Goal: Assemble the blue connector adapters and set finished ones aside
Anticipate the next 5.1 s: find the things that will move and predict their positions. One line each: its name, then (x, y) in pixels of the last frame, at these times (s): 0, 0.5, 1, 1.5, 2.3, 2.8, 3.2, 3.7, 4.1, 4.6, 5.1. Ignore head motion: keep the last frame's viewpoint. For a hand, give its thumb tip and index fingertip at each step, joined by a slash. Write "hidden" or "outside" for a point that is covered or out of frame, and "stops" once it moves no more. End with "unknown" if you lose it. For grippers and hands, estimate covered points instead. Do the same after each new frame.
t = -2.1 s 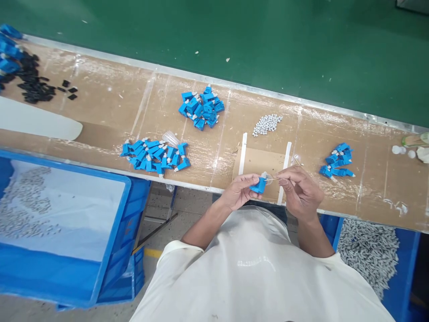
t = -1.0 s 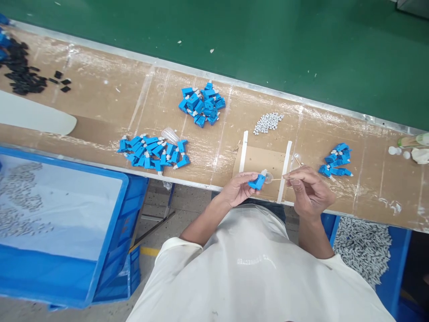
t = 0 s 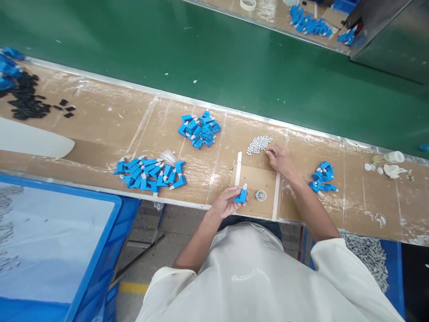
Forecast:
blue connector adapter with white tip: (242, 195) (245, 195) (239, 196) (254, 206) (257, 211) (255, 210) (258, 215) (255, 213) (258, 213) (204, 142) hidden
small white plastic insert: hidden (266, 149) (270, 181) (273, 203) (263, 209) hidden hidden hidden hidden hidden hidden
left hand: (243, 191)/(244, 190) (245, 192)/(246, 191) (241, 191)/(242, 191) (255, 200)/(255, 199) (255, 206)/(256, 201) (254, 207)/(256, 203) (257, 211)/(258, 208) (256, 210)/(255, 210) (258, 208)/(257, 209) (215, 144)/(212, 146) (205, 143)/(189, 130)
right hand: (267, 151)/(263, 152) (267, 149)/(265, 153) (273, 181)/(269, 177) (279, 203)/(272, 198) (264, 211)/(263, 206) (260, 210)/(261, 206) (265, 215)/(257, 200) (262, 213)/(255, 201) (263, 211)/(258, 204) (280, 213)/(269, 199) (339, 183)/(337, 182)

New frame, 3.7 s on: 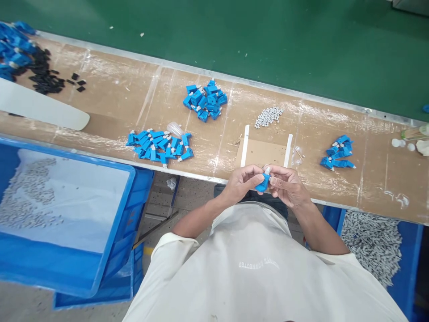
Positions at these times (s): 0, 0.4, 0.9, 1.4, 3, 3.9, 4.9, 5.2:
blue connector adapter with white tip: (263, 182) (267, 183) (212, 114) hidden hidden hidden hidden hidden
blue connector adapter with white tip: (426, 108) (426, 108) (426, 108) (426, 108) hidden (374, 129) (265, 166) (261, 167)
left hand: (264, 177)/(264, 181) (267, 176)/(265, 181) (222, 116)/(220, 119) (212, 115)/(196, 101) (222, 98)/(207, 94) (246, 99)/(238, 90) (255, 170)/(254, 170) (261, 176)/(255, 174)
right hand: (270, 181)/(263, 173) (272, 180)/(266, 175) (289, 183)/(278, 171) (359, 160)/(358, 159) unknown

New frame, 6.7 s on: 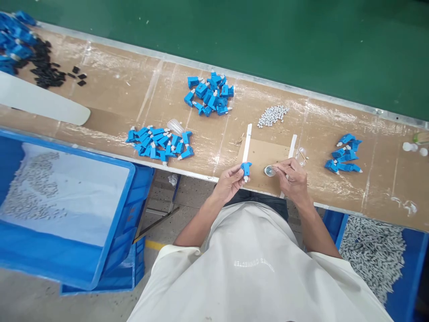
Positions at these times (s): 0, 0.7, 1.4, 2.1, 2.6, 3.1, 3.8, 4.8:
blue connector adapter with white tip: (246, 170) (265, 175) (264, 176) (261, 177) (255, 172) (251, 170) (250, 168) (266, 176)
thin wooden applicator stick: (275, 169) (280, 180) (274, 181) (281, 178) (275, 168) hidden hidden hidden
small white plastic insert: hidden hidden hidden hidden hidden hidden (285, 142) (272, 183)
left hand: (245, 171)/(249, 166) (265, 175)/(268, 176) (263, 176)/(267, 178) (259, 177)/(265, 177) (255, 173)/(263, 168) (248, 170)/(258, 167) (246, 166)/(258, 161) (264, 176)/(269, 169)
right hand: (275, 168)/(270, 167) (291, 179)/(286, 177) (280, 182)/(273, 181) (295, 177)/(289, 175) (278, 168)/(274, 166) (286, 126)/(284, 127) (283, 139)/(285, 139) (276, 185)/(276, 180)

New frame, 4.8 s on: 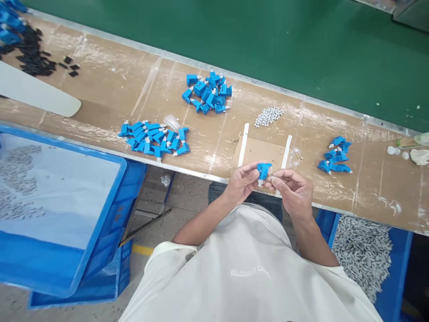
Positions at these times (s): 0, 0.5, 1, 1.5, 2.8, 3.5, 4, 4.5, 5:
blue connector adapter with white tip: (263, 172) (261, 171) (264, 175) (263, 180) (262, 178) (262, 178) (262, 178) (263, 182) (259, 178)
left hand: (262, 171)/(266, 166) (260, 173)/(260, 162) (265, 170)/(262, 172) (264, 176)/(262, 178) (261, 175)/(261, 175) (260, 178)/(262, 171) (262, 181)/(262, 172) (262, 182)/(265, 176) (258, 179)/(259, 174)
right hand: (273, 180)/(273, 177) (267, 179)/(267, 180) (269, 178)/(268, 179) (270, 181)/(265, 184) (274, 182)/(265, 185) (266, 184)/(270, 186) (261, 186)/(269, 188) (264, 189)/(270, 188) (262, 186)/(266, 183)

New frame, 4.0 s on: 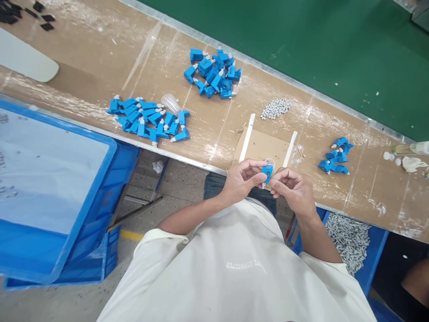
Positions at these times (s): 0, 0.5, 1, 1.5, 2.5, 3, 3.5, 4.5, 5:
blue connector adapter with white tip: (267, 174) (268, 178) (264, 174) (268, 178) (232, 105) hidden hidden hidden hidden
blue connector adapter with white tip: hidden hidden hidden hidden hidden hidden hidden (265, 138) (243, 148)
thin wooden applicator stick: hidden hidden hidden hidden hidden hidden hidden (285, 158) (276, 166)
left hand: (268, 177)/(267, 167) (268, 178)/(269, 171) (265, 175)/(264, 169) (270, 179)/(266, 171) (239, 104)/(232, 102) unknown
right hand: (266, 182)/(273, 184) (269, 185)/(273, 184) (267, 182)/(269, 179) (271, 188)/(262, 165) (284, 186)/(272, 169) (296, 189)/(285, 180) (342, 155)/(339, 147) (283, 165)/(281, 157) (272, 165)/(267, 166)

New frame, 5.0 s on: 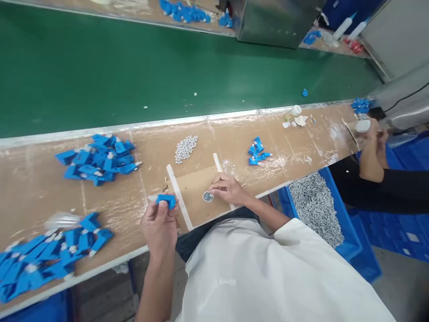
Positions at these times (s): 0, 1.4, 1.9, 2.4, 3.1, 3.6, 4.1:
blue connector adapter with white tip: (166, 201) (199, 201) (203, 203) (202, 203) (200, 203) (188, 204) (174, 207)
thin wooden applicator stick: (212, 188) (213, 187) (208, 195) (204, 195) (202, 198) (207, 187) hidden
left hand: (164, 199)/(163, 197) (196, 195)/(200, 195) (202, 198)/(204, 196) (199, 198)/(204, 195) (199, 199)/(203, 194) (186, 199)/(186, 196) (172, 203)/(173, 200)
right hand: (206, 191)/(207, 193) (218, 179)/(219, 180) (215, 192)/(211, 194) (213, 194)/(205, 197) (212, 197)/(205, 201) (211, 187)/(205, 186) (184, 160)/(181, 162)

